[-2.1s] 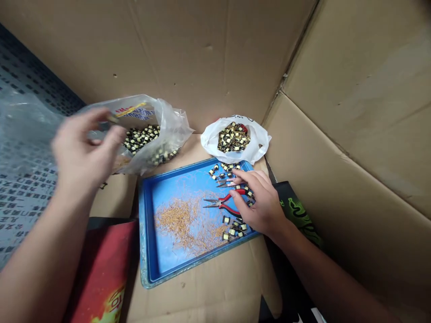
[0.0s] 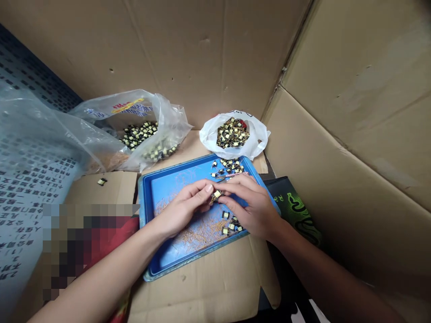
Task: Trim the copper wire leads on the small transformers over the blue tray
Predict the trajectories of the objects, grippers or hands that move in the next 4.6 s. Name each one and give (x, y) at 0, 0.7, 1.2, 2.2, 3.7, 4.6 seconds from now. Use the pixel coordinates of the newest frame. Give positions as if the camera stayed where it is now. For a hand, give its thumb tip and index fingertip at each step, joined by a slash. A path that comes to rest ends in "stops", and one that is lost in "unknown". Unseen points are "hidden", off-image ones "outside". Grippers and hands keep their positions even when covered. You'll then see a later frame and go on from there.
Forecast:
left hand: (214, 185)/(220, 197) (213, 190)/(216, 188) (216, 192)/(220, 188) (218, 201)/(225, 189) (225, 211)/(231, 207) (225, 202)/(232, 203)
right hand: (222, 196)/(213, 186) (215, 209)/(217, 184) (223, 195)/(219, 192) (228, 195)/(226, 197) (224, 203)/(226, 203) (230, 190)/(231, 196)

